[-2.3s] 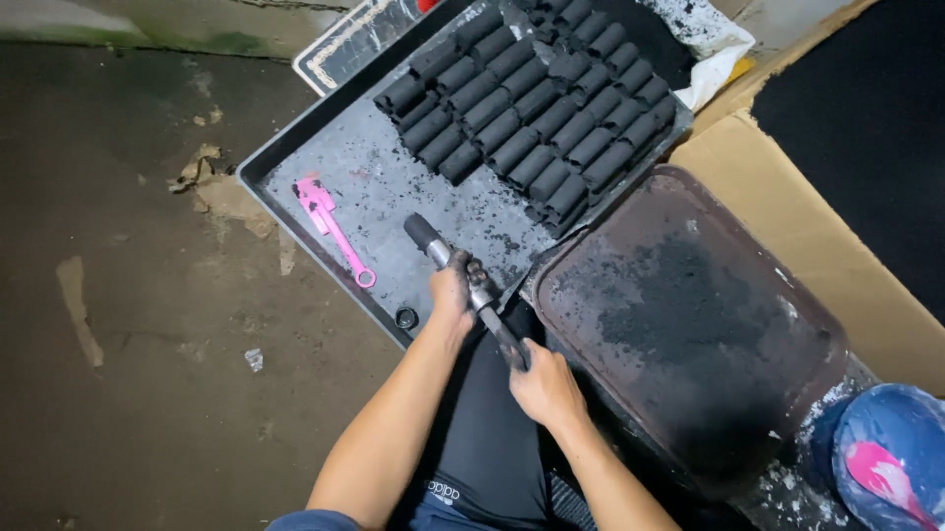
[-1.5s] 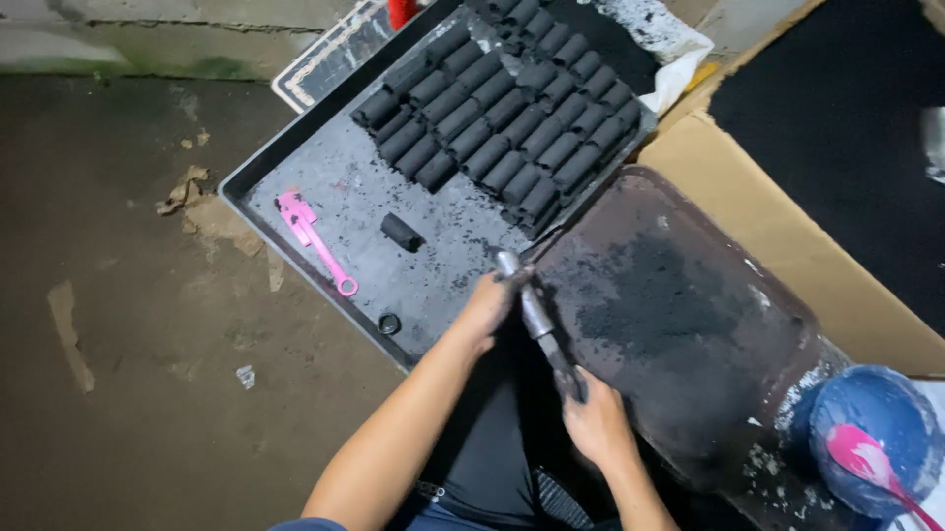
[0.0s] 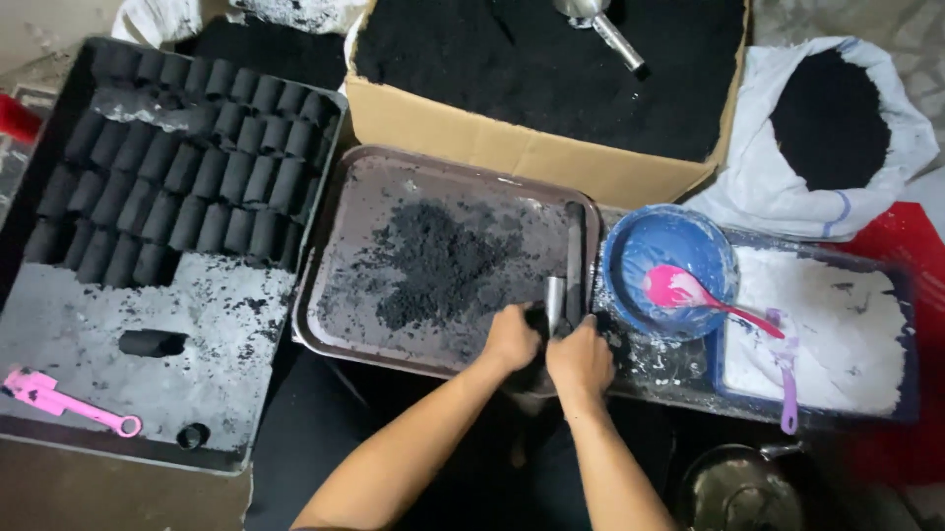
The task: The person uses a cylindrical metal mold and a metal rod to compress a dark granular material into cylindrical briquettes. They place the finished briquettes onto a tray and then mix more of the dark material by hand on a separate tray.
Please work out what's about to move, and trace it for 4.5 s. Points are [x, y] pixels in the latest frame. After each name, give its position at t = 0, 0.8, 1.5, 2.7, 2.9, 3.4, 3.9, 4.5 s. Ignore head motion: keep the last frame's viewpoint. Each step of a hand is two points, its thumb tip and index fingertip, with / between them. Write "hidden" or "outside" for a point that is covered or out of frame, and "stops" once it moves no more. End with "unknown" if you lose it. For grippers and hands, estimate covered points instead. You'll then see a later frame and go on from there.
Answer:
left hand: [535, 332]/[533, 313] [461, 351]/[474, 336] [238, 361]/[263, 316] [215, 392]/[241, 330] [220, 381]/[257, 328] [254, 366]/[266, 341] [244, 363]/[265, 327] [371, 294]/[398, 278]
right hand: [563, 338]/[591, 322] [520, 336]/[536, 302] [455, 360]/[448, 330] [462, 375]/[447, 357] [458, 378]/[446, 359] [467, 389]/[452, 364] [458, 386]/[443, 368] [482, 385]/[467, 362]

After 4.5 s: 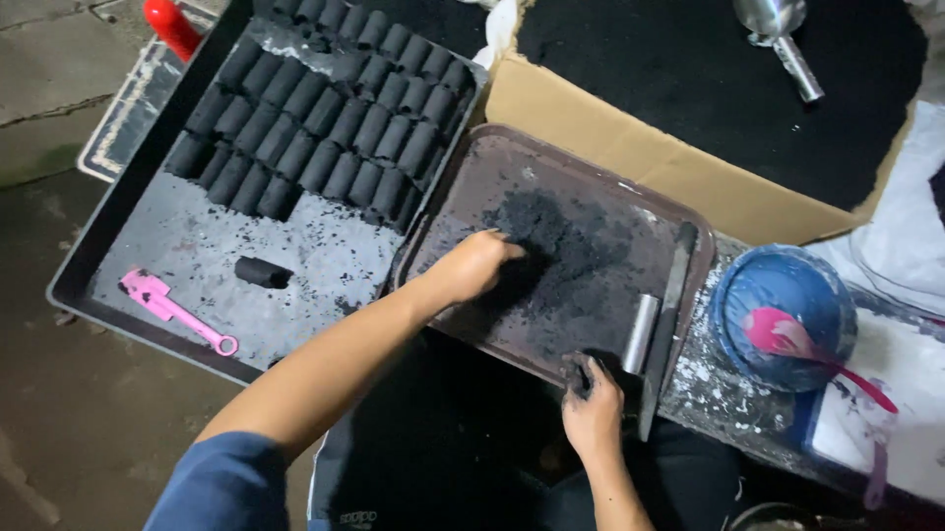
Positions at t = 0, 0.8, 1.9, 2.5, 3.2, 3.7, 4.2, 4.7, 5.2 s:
left hand: [487, 271]/[516, 261] [334, 326]/[345, 299] [335, 310]/[367, 284] [530, 285]/[556, 273] [568, 261]/[574, 265] [562, 231]/[557, 209] [551, 243]/[540, 199] [517, 254]/[549, 208] [520, 284]/[573, 219]
right hand: [579, 385]/[567, 359] [571, 382]/[558, 355] [556, 375]/[544, 355] [594, 341]/[620, 316] [581, 255]/[598, 238] [560, 251]/[570, 229] [561, 247]/[555, 213] [562, 264]/[553, 227] [577, 250]/[580, 221]

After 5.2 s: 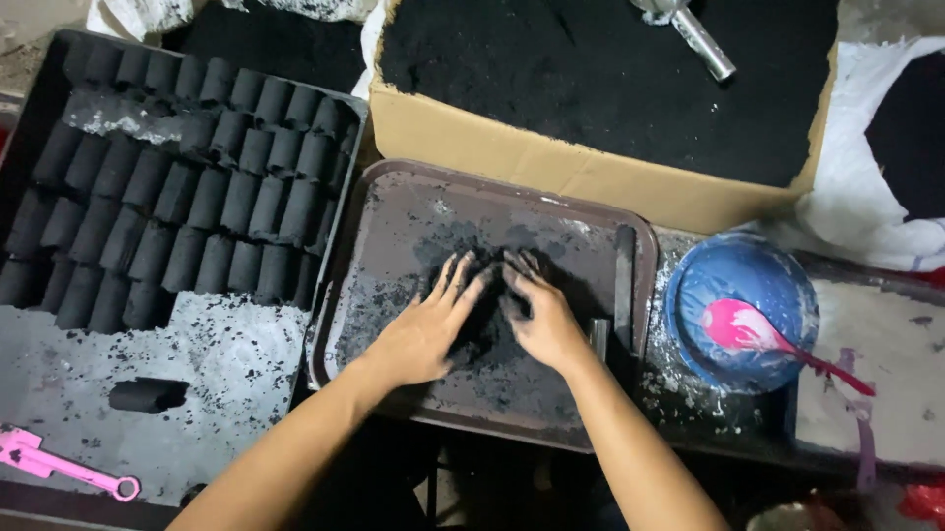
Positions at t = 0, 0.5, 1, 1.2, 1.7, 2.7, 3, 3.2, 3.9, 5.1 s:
pile of dark granular material: [480, 305] [468, 303] [470, 301] [470, 298] [473, 290] [478, 289] [470, 299] [461, 295] stops
left hand: [442, 359]/[485, 275] [494, 325]/[453, 222] [462, 358]/[484, 266] [457, 354]/[477, 256] [486, 313]/[438, 261] [492, 334]/[451, 276] [412, 378]/[404, 302] [415, 381]/[412, 292] [432, 377]/[418, 293] [430, 352]/[444, 266]
right hand: [500, 304]/[497, 269] [477, 311]/[454, 303] [475, 326]/[475, 317] [479, 317]/[466, 299] [501, 297]/[511, 271] [490, 354]/[518, 319] [497, 404]/[508, 330] [499, 363]/[508, 317] [491, 336]/[493, 314] [472, 335]/[466, 295]

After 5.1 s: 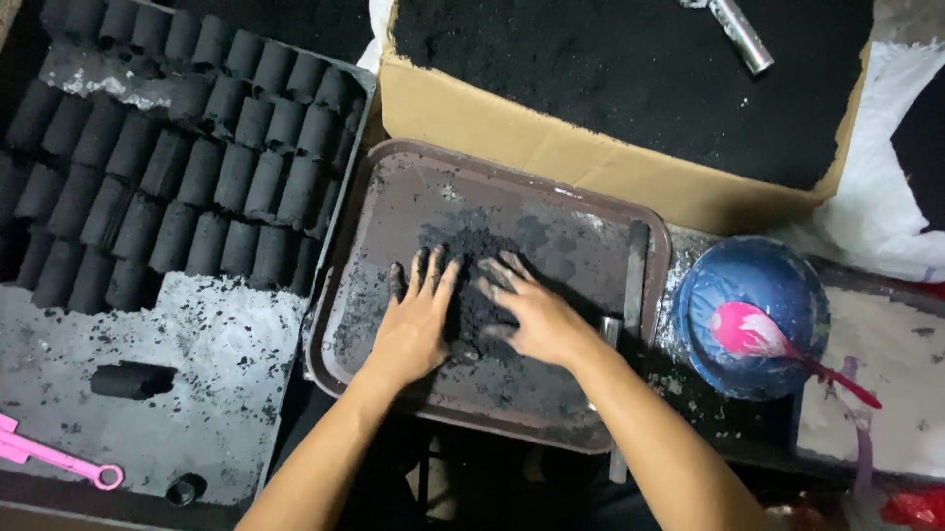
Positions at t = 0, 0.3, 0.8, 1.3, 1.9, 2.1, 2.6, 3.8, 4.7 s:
pile of dark granular material: [472, 283] [476, 280] [476, 277] [475, 271] [475, 294] [476, 302] [474, 306] [479, 303] [478, 292]
left hand: [436, 348]/[455, 259] [448, 313]/[472, 263] [454, 368]/[472, 286] [472, 285]/[433, 237] [447, 282]/[428, 232] [457, 269]/[435, 236] [450, 249]/[430, 208] [443, 365]/[454, 275] [426, 366]/[379, 295]
right hand: [482, 333]/[476, 290] [499, 308]/[488, 286] [494, 331]/[477, 283] [500, 292]/[516, 255] [526, 304]/[534, 266] [508, 301]/[517, 268] [483, 247]/[477, 212] [496, 375]/[500, 316] [559, 336]/[588, 304]

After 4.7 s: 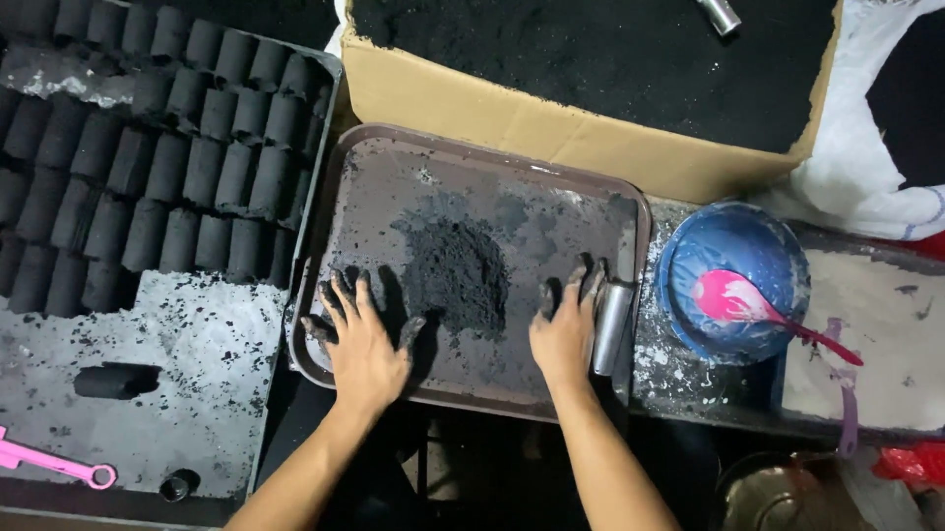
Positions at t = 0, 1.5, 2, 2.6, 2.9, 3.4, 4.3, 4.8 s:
pile of dark granular material: [456, 273] [455, 268] [436, 274] [387, 282] [353, 295] [290, 261] stops
left hand: [409, 349]/[357, 281] [405, 276]/[374, 234] [455, 344]/[423, 278] [529, 348]/[515, 222] [525, 344]/[505, 211] [521, 320]/[496, 190] [375, 279]/[356, 206] [391, 341]/[363, 278]
right hand: [542, 314]/[569, 281] [504, 279]/[516, 248] [471, 397]/[468, 349] [356, 323]/[372, 275] [309, 310]/[324, 265] [335, 274]/[325, 214] [366, 186]/[365, 146] [406, 166]/[371, 136]

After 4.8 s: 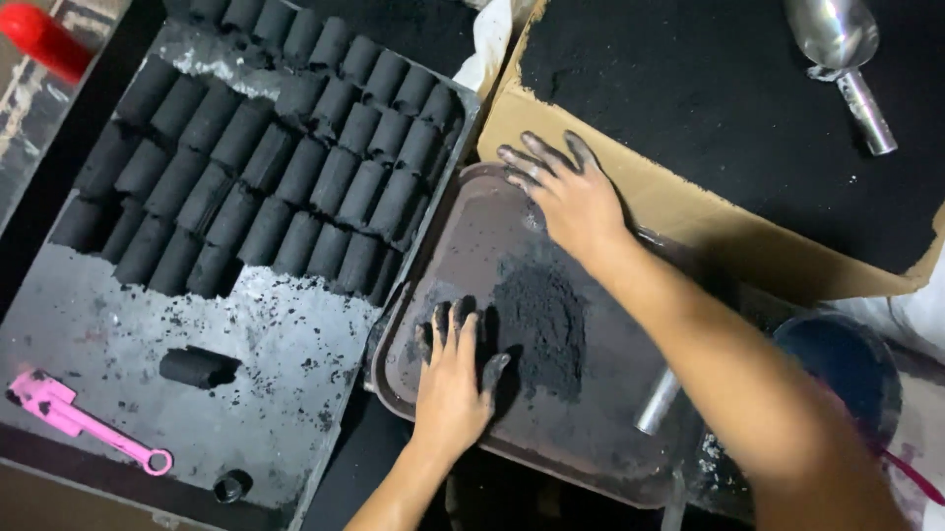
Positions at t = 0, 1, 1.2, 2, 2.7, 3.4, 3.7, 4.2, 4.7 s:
silver cylindrical metal mold: [660, 398] [660, 398] [660, 398] [660, 398] [660, 398] [660, 398] [660, 398] [689, 419] [686, 418]
pile of dark granular material: [539, 324] [554, 333] [553, 335] [564, 329] [552, 328] [564, 329] [573, 347] [567, 341] [567, 341]
left hand: [486, 382]/[472, 313] [567, 271]/[574, 223] [554, 270]/[587, 220] [532, 305]/[543, 272] [509, 378]/[527, 290] [545, 410]/[542, 321] [559, 443]/[555, 341] [579, 483]/[610, 427] outside/[681, 524]
right hand: [531, 208]/[504, 173] [614, 285]/[619, 256] [656, 294]/[666, 274] [615, 363]/[633, 338] [543, 394]/[580, 324] [563, 410]/[596, 368] [626, 420]/[620, 383] [702, 404]/[702, 384] [710, 524]/[707, 478]

